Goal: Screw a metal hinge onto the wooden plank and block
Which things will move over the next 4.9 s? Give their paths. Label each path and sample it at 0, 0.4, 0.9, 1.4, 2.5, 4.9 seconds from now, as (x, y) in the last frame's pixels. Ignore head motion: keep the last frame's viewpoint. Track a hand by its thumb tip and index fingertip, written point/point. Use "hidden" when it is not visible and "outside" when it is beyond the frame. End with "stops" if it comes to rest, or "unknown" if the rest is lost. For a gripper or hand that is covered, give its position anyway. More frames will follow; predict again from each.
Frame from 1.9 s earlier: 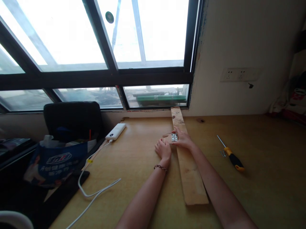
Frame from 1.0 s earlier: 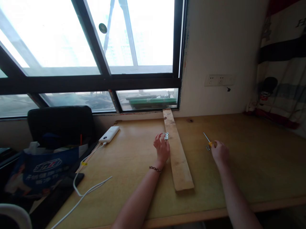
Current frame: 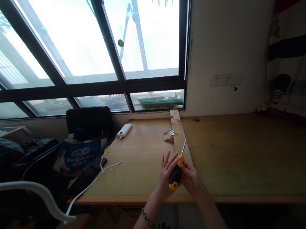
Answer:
yellow and black screwdriver: (178, 169) (161, 165) (151, 118) (153, 116) (158, 117) hidden
left hand: (181, 176)/(178, 159) (168, 158)/(168, 152) (156, 115)/(153, 115) (159, 115)/(156, 115) (162, 116)/(160, 116) unknown
right hand: (182, 165)/(180, 160) (173, 158)/(167, 160) (172, 140)/(172, 124) (172, 138)/(169, 126) (170, 137)/(170, 128) (170, 137)/(172, 128)

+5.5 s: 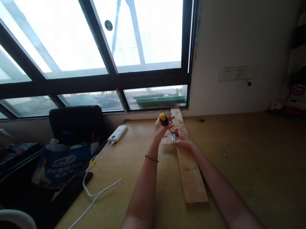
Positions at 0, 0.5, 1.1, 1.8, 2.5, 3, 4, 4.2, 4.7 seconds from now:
yellow and black screwdriver: (165, 122) (162, 123) (162, 127) (160, 128) (150, 120) (159, 120) (164, 121) (166, 121) (170, 123)
left hand: (174, 125)/(167, 119) (170, 124)/(162, 120) (168, 131)/(167, 123) (166, 133)/(166, 128) (157, 119)/(153, 118) (165, 120)/(162, 119) (170, 122)/(165, 121) (172, 124)/(168, 121) (178, 127)/(168, 118)

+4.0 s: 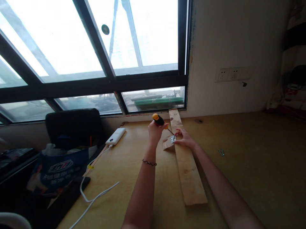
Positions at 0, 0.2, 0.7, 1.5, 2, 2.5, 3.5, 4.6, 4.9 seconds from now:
yellow and black screwdriver: (162, 123) (164, 123) (168, 125) (161, 127) (161, 123) (162, 124) (157, 125) (196, 182) (216, 160)
left hand: (168, 124)/(163, 123) (170, 125)/(166, 123) (176, 128)/(166, 119) (168, 130)/(162, 119) (166, 124)/(160, 117) (169, 126)/(160, 117) (160, 130)/(160, 123) (186, 176)/(196, 174) (181, 171)/(185, 168)
right hand: (175, 142)/(175, 130) (175, 142)/(176, 130) (175, 142)/(175, 130) (175, 142)/(176, 130) (175, 142)/(176, 130) (175, 142)/(176, 130) (175, 142)/(175, 130) (192, 159)/(189, 165) (208, 148)/(211, 154)

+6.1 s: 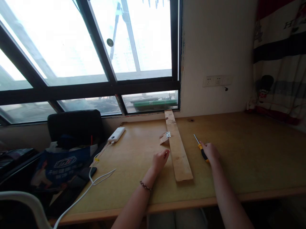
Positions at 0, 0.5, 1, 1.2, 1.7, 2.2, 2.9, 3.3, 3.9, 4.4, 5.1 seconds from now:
small silver screw: hidden (206, 141) (206, 143) (206, 143) (191, 146) (179, 142) (166, 134) (165, 134) (166, 135) hidden hidden
left hand: (168, 152)/(169, 153) (169, 152)/(169, 153) (171, 154)/(171, 155) (170, 154)/(171, 155) (191, 149)/(189, 144) (181, 145)/(180, 142) (165, 135)/(166, 134) (164, 134)/(164, 134) (166, 136)/(165, 135) stops
right hand: (200, 142)/(204, 149) (207, 140)/(207, 141) (205, 144)/(207, 145) (206, 142)/(207, 144) (192, 144)/(192, 144) (187, 148)/(187, 147) (167, 140)/(165, 129) stops

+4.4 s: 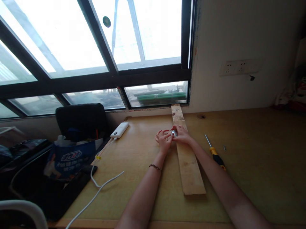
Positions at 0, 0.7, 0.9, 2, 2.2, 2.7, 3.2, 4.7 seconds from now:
small silver screw: (225, 148) (225, 148) (225, 148) (225, 148) (224, 148) (223, 147) (223, 141) (177, 135)
left hand: (173, 136)/(173, 134) (173, 135)/(173, 134) (173, 136)/(174, 134) (170, 139)/(173, 134) (174, 142)/(177, 139) (179, 146)/(181, 142) (177, 144)/(177, 137) (174, 142)/(176, 138)
right hand: (172, 139)/(172, 128) (172, 139)/(172, 128) (172, 139)/(173, 128) (192, 135)/(191, 132) (223, 139)/(222, 139) (224, 147)/(223, 148) (223, 141)/(221, 141) (177, 136)/(176, 136)

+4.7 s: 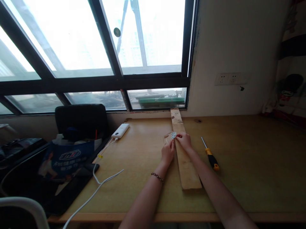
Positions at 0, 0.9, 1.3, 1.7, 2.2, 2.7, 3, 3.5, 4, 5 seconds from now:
yellow and black screwdriver: (211, 156) (210, 156) (199, 149) (188, 157) (133, 121) (151, 118) (156, 118) (158, 120) (159, 121) (161, 120)
left hand: (174, 142)/(175, 139) (171, 144)/(173, 144) (187, 154)/(187, 146) (187, 156)/(191, 150) (136, 118)/(135, 119) (156, 118)/(155, 118) (161, 119)/(160, 118) (163, 119)/(162, 120) (165, 120)/(162, 121) (167, 121)/(164, 121)
right hand: (176, 137)/(175, 137) (206, 151)/(210, 148) (202, 144)/(201, 141) (189, 147)/(186, 145) (173, 144)/(171, 130) (171, 143)/(170, 127) (170, 142)/(171, 126) (170, 142)/(171, 127) stops

